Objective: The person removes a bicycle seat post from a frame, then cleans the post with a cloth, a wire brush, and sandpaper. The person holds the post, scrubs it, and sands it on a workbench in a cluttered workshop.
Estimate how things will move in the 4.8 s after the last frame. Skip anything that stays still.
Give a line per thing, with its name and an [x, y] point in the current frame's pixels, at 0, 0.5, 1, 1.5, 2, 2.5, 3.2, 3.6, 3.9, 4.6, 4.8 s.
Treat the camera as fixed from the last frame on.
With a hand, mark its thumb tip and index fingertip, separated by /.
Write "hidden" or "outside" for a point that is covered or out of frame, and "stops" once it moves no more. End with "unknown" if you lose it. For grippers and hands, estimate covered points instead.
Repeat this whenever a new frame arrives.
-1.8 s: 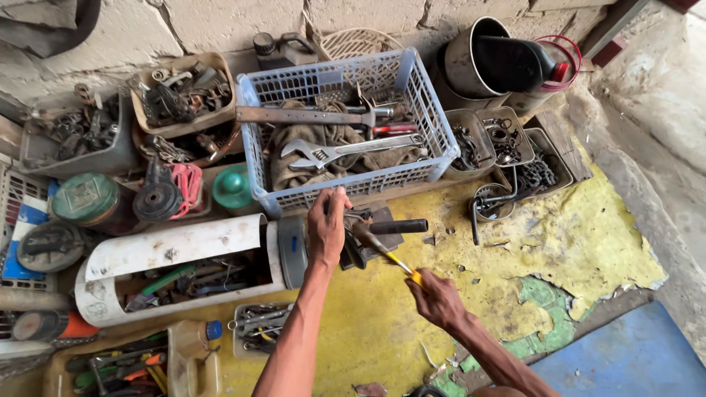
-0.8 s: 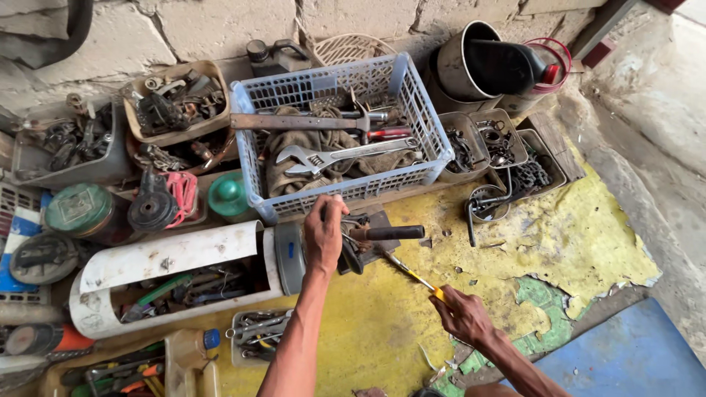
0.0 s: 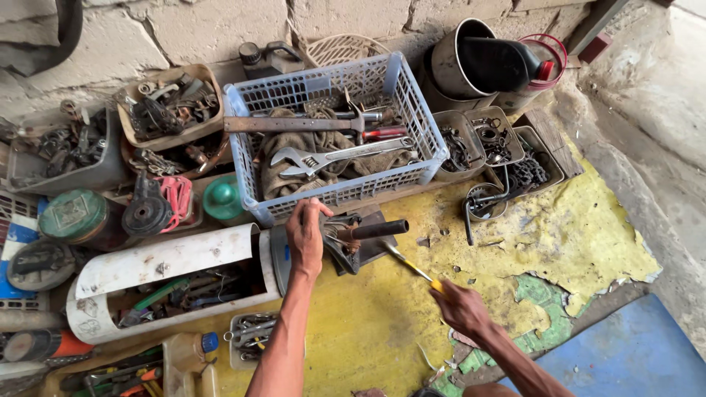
black bicycle saddle with rusty seat post: [344, 236] [339, 245] [337, 246] [347, 247] [351, 299] [54, 386] [119, 355] [142, 338] [137, 339] [176, 332] [177, 341]
yellow-handled wire brush: [415, 268] [379, 248] [378, 248] [389, 253] [420, 220] [233, 297] [191, 315] [214, 301] [222, 297] stops
left hand: [313, 197]/[326, 214] [291, 225]/[311, 230] [294, 232]/[310, 237] [321, 238]/[326, 242] [331, 264]/[333, 275] outside [24, 359]/[39, 359] [47, 339]/[61, 343] [42, 343]/[55, 350] [77, 332]/[94, 339] [74, 342]/[90, 350]
right hand: [415, 280]/[421, 281] [379, 267]/[369, 285] [378, 271]/[375, 290] [392, 273]/[390, 294] [432, 238]/[424, 246] [254, 302]/[261, 283] [202, 301]/[168, 284] [230, 302]/[213, 282] [270, 265]/[277, 260] [209, 163]/[207, 150] [217, 159]/[226, 157]

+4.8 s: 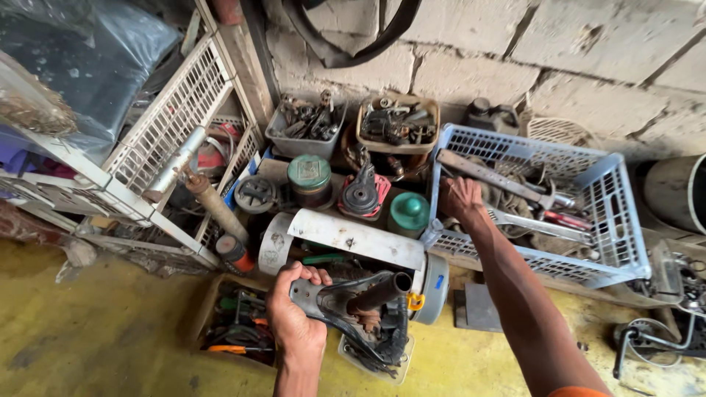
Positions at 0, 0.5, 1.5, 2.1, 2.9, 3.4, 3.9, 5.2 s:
black bicycle saddle with rusty seat post: [355, 309] [364, 321] [508, 338] [507, 317] [476, 336] [475, 339] [476, 342] [480, 341]
small piece of sandpaper: hidden [446, 196] [566, 317] [569, 387] [536, 349] [535, 319] [508, 324] [515, 315]
left hand: [294, 267]/[301, 279] [302, 275]/[306, 288] [540, 303]/[526, 297] [508, 261]/[500, 281] [491, 286]/[465, 297] [483, 285]/[462, 296] [481, 286]/[462, 299] [479, 291]/[463, 302]
right hand: [430, 181]/[433, 182] [436, 173]/[439, 174] [587, 313]/[576, 296] [579, 361]/[572, 362] [525, 336]/[525, 328] [527, 316]/[524, 295] [511, 336]/[497, 305] [512, 336]/[495, 301]

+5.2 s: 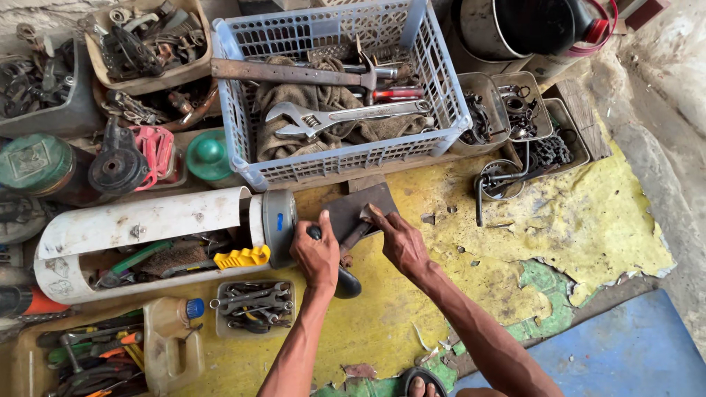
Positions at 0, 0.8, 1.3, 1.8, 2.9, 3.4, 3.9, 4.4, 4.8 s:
black bicycle saddle with rusty seat post: [343, 255] [345, 254] [346, 251] [347, 256] [355, 256] [361, 258] [357, 258] stops
small piece of sandpaper: [368, 213] [354, 231] [351, 246] [371, 215] [406, 202] [362, 243] [388, 217] [364, 241] [385, 221]
dark rectangular metal plate: [359, 213] [359, 213] [359, 213] [359, 213] [378, 228] stops
left hand: [324, 206]/[317, 224] [324, 199]/[318, 220] [329, 201]/[323, 220] [327, 202]/[323, 218] [344, 206]/[334, 226] [348, 220]/[345, 232] [339, 203]/[336, 221] [340, 204]/[337, 220] [333, 200]/[332, 220]
right hand: [373, 233]/[344, 208] [373, 234]/[341, 205] [366, 239]/[339, 216] [378, 232]/[355, 203] [406, 207]/[395, 182] [379, 244]/[363, 217] [389, 233]/[372, 206] [384, 239]/[366, 225] [393, 233]/[369, 220]

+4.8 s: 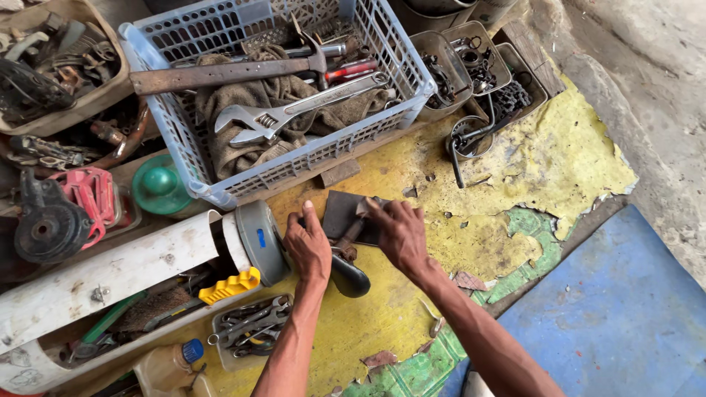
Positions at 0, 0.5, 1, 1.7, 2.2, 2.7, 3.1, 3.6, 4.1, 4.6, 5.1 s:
small piece of sandpaper: [365, 207] [341, 250] [352, 238] [352, 240] [362, 225] [363, 222] [371, 206] [345, 243] [364, 221] [367, 222] [350, 242]
left hand: [306, 199]/[311, 219] [306, 205]/[312, 221] [335, 218]/[328, 227] [394, 266]/[363, 254] [396, 265]/[365, 252] [358, 233]/[342, 234] [320, 207]/[318, 223] [302, 198]/[313, 221] stops
right hand: [376, 217]/[350, 211] [346, 260]/[330, 241] [368, 231]/[347, 218] [359, 239]/[351, 228] [368, 227]/[358, 217] [373, 224]/[355, 209] [373, 216]/[353, 210] [370, 230]/[344, 218] [379, 231]/[355, 214] [375, 225]/[349, 219] [385, 227]/[369, 212]

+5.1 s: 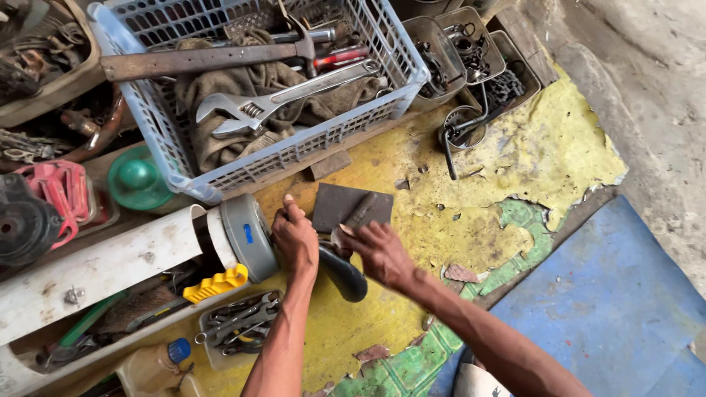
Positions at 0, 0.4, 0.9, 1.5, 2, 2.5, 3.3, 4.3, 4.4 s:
black bicycle saddle with rusty seat post: [333, 258] [334, 257] [334, 256] [336, 255] [340, 251] [335, 246] [330, 250] [322, 248] [321, 246]
small piece of sandpaper: [341, 235] [352, 220] [347, 225] [357, 218] [350, 227] [359, 219] [362, 216] [350, 236] [374, 209]
left hand: [285, 190]/[304, 212] [286, 189]/[303, 212] [289, 190]/[298, 208] [311, 200]/[312, 214] [331, 217]/[324, 222] [355, 230]/[334, 229] [325, 231]/[339, 240] [342, 245]/[298, 238] [342, 247]/[296, 237]
right hand: [377, 219]/[360, 203] [372, 212]/[358, 191] [367, 217]/[340, 212] [369, 219]/[352, 208] [366, 231]/[342, 212] [372, 225]/[354, 209] [378, 230]/[359, 203] [376, 234]/[349, 218] [381, 226]/[357, 212]

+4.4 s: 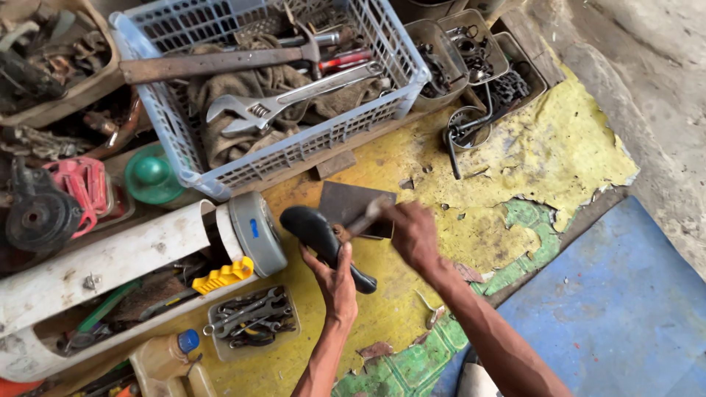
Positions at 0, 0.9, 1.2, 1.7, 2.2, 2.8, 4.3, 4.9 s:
black bicycle saddle with rusty seat post: [327, 243] [324, 242] [325, 243] [324, 247] [327, 243] [322, 240] [317, 218] [321, 215]
small piece of sandpaper: [378, 206] [373, 215] [360, 222] [359, 231] [374, 215] [370, 214] [377, 205] [359, 217]
left hand: [347, 243]/[303, 234] [351, 247]/[297, 229] [349, 249]/[299, 229] [358, 263]/[306, 233] [360, 267]/[305, 227] [351, 237]/[296, 224] [335, 193]/[292, 215] [350, 204]/[295, 205]
right hand: [385, 223]/[362, 209] [389, 224]/[368, 209] [378, 229]/[358, 210] [374, 244]/[357, 216] [375, 225]/[358, 210] [376, 227]/[358, 208] [378, 216]/[357, 193] [380, 224]/[348, 204]

